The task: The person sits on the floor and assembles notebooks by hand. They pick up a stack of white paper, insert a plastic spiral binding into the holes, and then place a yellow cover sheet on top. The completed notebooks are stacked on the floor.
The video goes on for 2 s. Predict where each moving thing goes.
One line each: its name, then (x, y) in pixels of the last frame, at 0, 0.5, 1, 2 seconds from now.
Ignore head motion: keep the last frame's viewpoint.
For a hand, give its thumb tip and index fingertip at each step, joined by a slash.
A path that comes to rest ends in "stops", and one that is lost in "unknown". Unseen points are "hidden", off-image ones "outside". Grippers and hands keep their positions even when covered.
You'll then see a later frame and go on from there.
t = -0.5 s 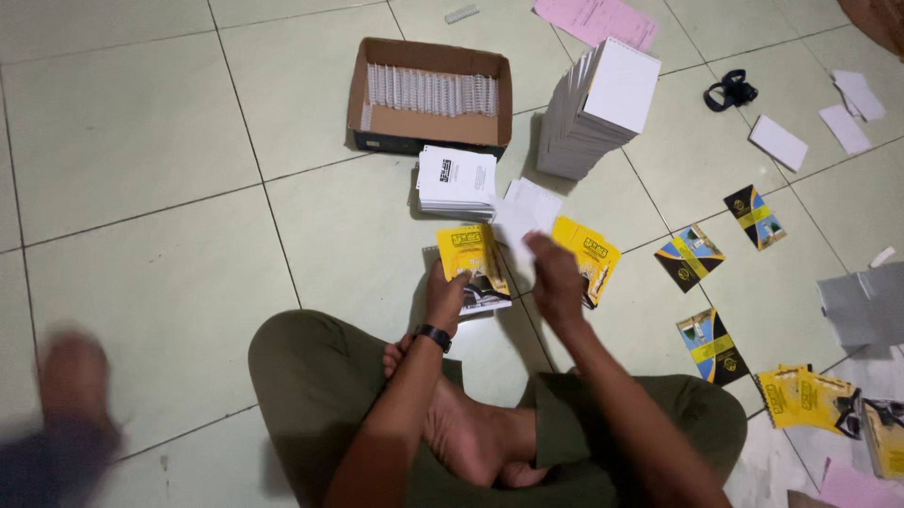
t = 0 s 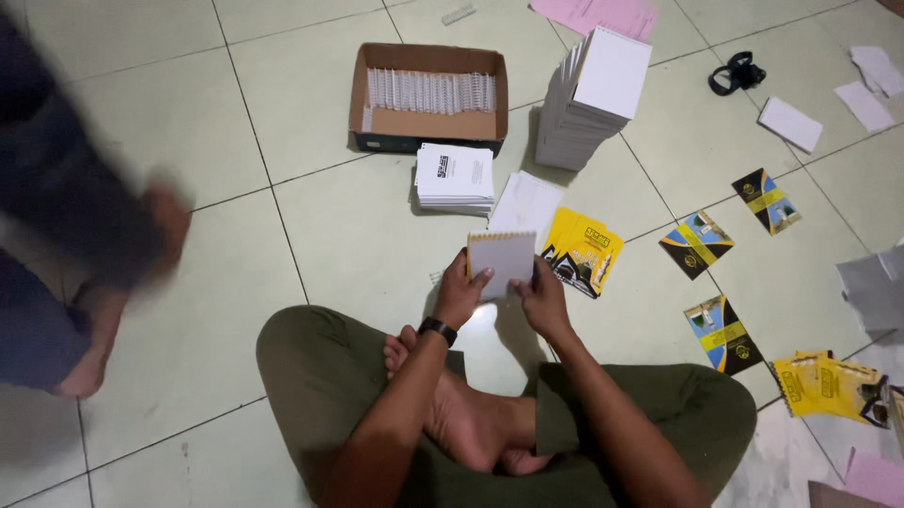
left hand: (491, 269)/(475, 245) (486, 272)/(486, 259) stops
right hand: (512, 281)/(521, 255) (510, 281)/(535, 263) (522, 281)/(543, 254) (533, 279)/(538, 265)

